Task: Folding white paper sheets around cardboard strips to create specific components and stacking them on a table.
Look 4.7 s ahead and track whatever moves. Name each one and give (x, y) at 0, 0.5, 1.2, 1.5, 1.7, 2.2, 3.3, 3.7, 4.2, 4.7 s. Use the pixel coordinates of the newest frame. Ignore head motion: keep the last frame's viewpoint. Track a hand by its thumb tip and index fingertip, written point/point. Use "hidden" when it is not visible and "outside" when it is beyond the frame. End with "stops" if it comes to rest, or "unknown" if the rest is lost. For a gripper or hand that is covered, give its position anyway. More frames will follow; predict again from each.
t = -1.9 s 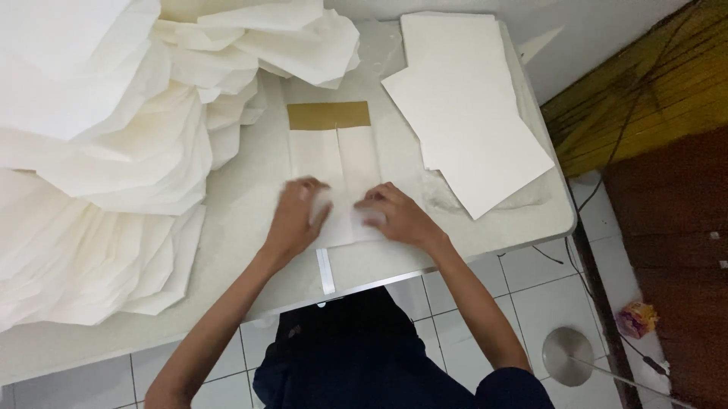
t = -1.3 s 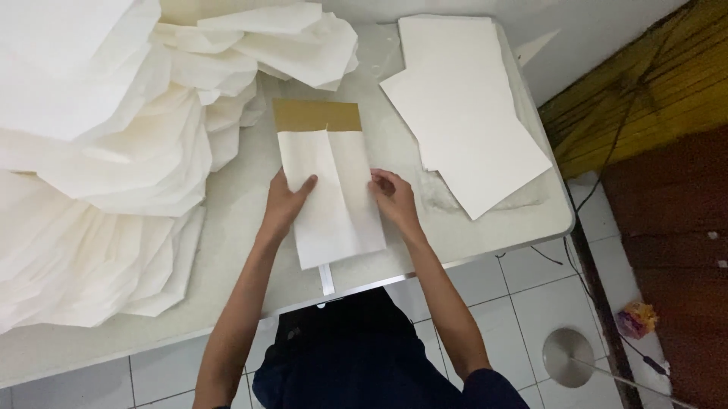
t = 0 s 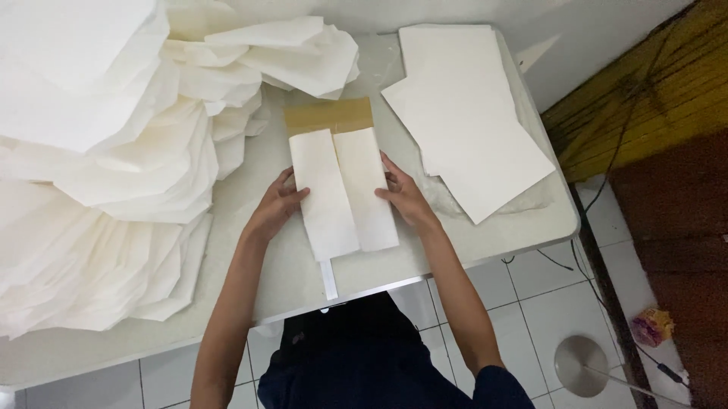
left hand: (313, 190)/(302, 166) (315, 209)/(298, 173) (337, 205)/(324, 173) (351, 217)/(336, 168) (351, 217)/(337, 169) (349, 212)/(333, 166) (343, 209)/(329, 167) (345, 210)/(332, 167) (346, 211)/(333, 167) (348, 215)/(336, 169)
right hand: (373, 192)/(382, 153) (371, 194)/(377, 154) (362, 198)/(349, 169) (368, 195)/(353, 168) (368, 195)/(353, 168) (362, 201)/(339, 176) (349, 198)/(336, 165) stops

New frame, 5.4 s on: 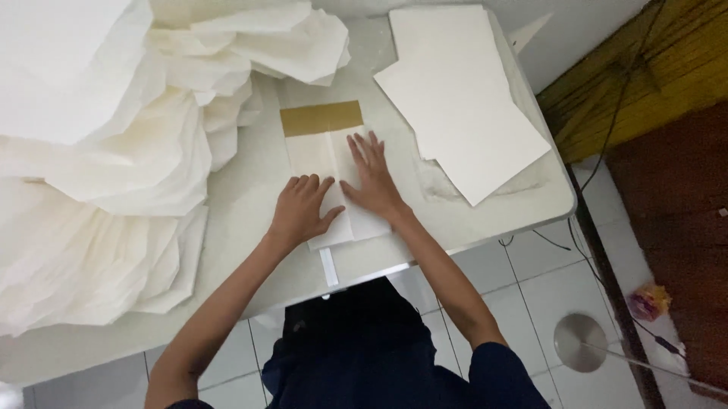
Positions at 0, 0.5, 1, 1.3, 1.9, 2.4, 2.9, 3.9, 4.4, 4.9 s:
left hand: (342, 208)/(331, 182) (356, 251)/(327, 205) (340, 247)/(328, 207) (338, 243)/(327, 206) (337, 248)/(330, 209) (343, 245)/(331, 205) (334, 247)/(330, 208) (330, 249)/(336, 204) (336, 246)/(334, 205) (354, 232)/(331, 207)
right hand: (343, 182)/(344, 137) (355, 251)/(358, 204) (366, 240)/(359, 207) (366, 240)/(357, 211) (362, 239)/(354, 210) (366, 235)/(351, 204) (365, 234)/(351, 206) (370, 236)/(349, 204) (369, 234)/(349, 202) (362, 222)/(347, 198)

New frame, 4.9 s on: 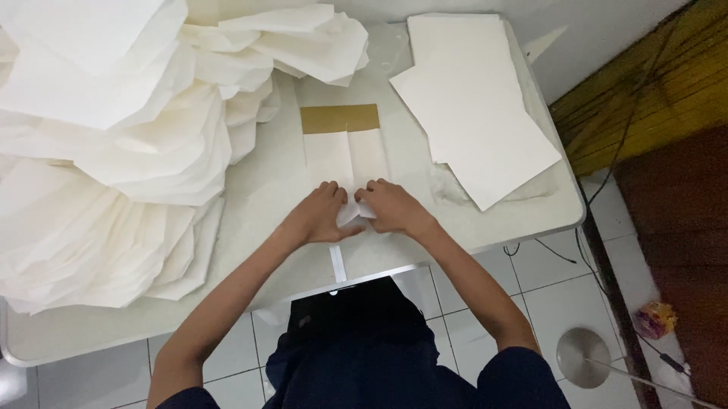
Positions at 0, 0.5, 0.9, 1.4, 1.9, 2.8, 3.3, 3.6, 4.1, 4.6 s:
left hand: (365, 230)/(343, 206) (340, 206)/(336, 206) (345, 199)/(339, 184) (344, 194)/(348, 180) (346, 196)/(341, 180) (353, 198)/(355, 186) (345, 200)/(341, 195) (346, 198)/(343, 194) (357, 189)/(349, 183) (356, 173)/(352, 173)
right hand: (373, 222)/(359, 198) (373, 196)/(362, 181) (372, 195)/(367, 185) (372, 196)/(365, 187) (371, 196)/(368, 184) (371, 198)/(368, 194) (370, 205)/(362, 177) (376, 203)/(371, 181) (367, 196)/(368, 186) (369, 199)/(371, 188)

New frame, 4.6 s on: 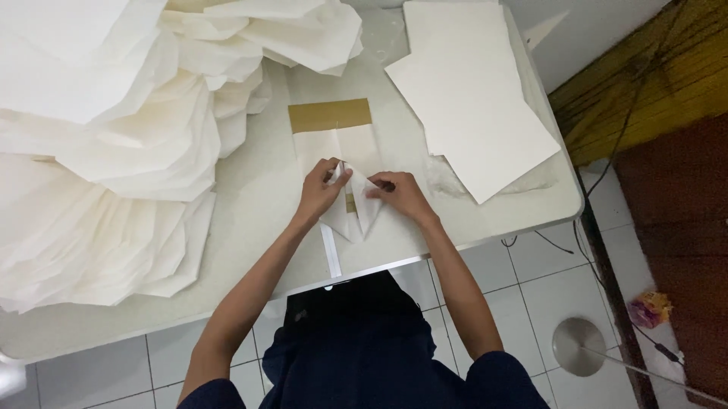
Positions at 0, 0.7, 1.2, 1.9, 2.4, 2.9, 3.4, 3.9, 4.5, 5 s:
white paper folded around brown cardboard: (339, 169) (340, 167) (340, 168) (339, 170) (340, 168) (341, 169) (340, 169) (335, 160) (336, 150) (338, 151)
left hand: (350, 168)/(346, 168) (338, 180)/(341, 162) (342, 177)/(348, 171) (339, 171)/(338, 165) (343, 159)/(345, 160) (325, 169)/(336, 148) (328, 183)/(348, 158) (338, 178)/(339, 174) (339, 190)/(338, 161) (344, 195)/(336, 162)
right hand: (364, 195)/(366, 183) (366, 188)/(362, 179) (368, 195)/(339, 190) (357, 178)/(356, 172) (355, 176)/(357, 171) (354, 178)/(358, 170) (353, 176)/(360, 174) (353, 176)/(356, 170) (347, 185)/(344, 161) (348, 172)/(340, 157)

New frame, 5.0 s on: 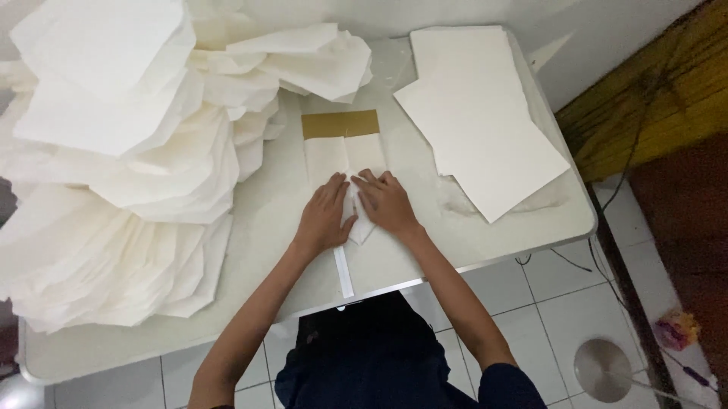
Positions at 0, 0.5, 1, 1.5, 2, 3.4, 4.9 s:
left hand: (356, 216)/(347, 184) (353, 191)/(359, 177) (351, 181)/(358, 175) (353, 179)/(357, 172) (354, 230)/(353, 222) (345, 221)/(346, 216) (357, 175)/(356, 168)
right hand: (359, 194)/(352, 179) (361, 198)/(363, 186) (370, 250)/(358, 238) (358, 242)/(363, 238) (364, 229)/(367, 228) (365, 215)/(367, 210) (367, 206)/(348, 192)

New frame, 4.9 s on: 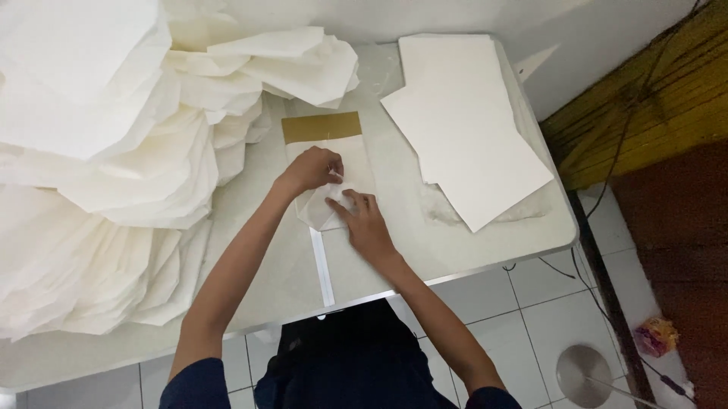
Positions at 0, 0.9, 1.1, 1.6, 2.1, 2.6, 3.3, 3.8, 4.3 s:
left hand: (340, 183)/(339, 176) (340, 202)/(338, 200) (338, 210)/(340, 209) (333, 208)/(335, 185) (334, 214)/(337, 209) (336, 234)/(337, 218) (321, 205)/(330, 200) (333, 185)/(324, 161) (332, 184)/(325, 159)
right hand: (350, 215)/(330, 200) (345, 214)/(344, 207) (343, 211)/(357, 197) (354, 211)/(349, 204) (351, 214)/(351, 207) (351, 219)/(350, 217) (338, 245)/(347, 227) (348, 221)/(357, 228) (336, 178)/(334, 153)

